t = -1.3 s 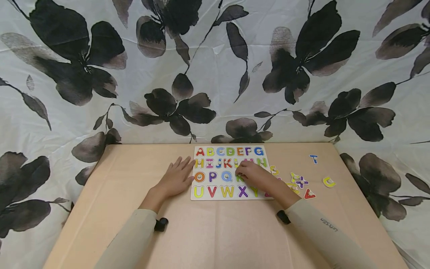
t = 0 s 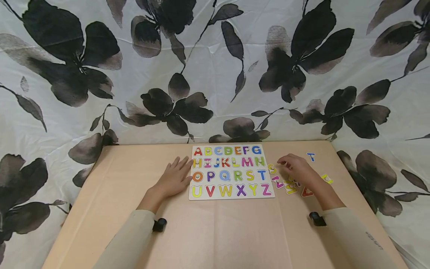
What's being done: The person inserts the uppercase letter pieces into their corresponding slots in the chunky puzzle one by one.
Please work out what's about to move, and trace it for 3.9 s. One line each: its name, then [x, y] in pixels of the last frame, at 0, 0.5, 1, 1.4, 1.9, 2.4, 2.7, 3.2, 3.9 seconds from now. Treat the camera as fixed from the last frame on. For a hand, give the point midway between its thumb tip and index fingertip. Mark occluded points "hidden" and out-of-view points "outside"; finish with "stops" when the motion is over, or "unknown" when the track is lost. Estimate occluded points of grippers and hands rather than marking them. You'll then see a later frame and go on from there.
yellow letter S piece: [272, 169] [272, 169] [270, 171] [260, 172] [250, 174] stops
right hand: [278, 167] [271, 170] [269, 170] [260, 172] [249, 175] [248, 175] [257, 173] [276, 167] [307, 158]

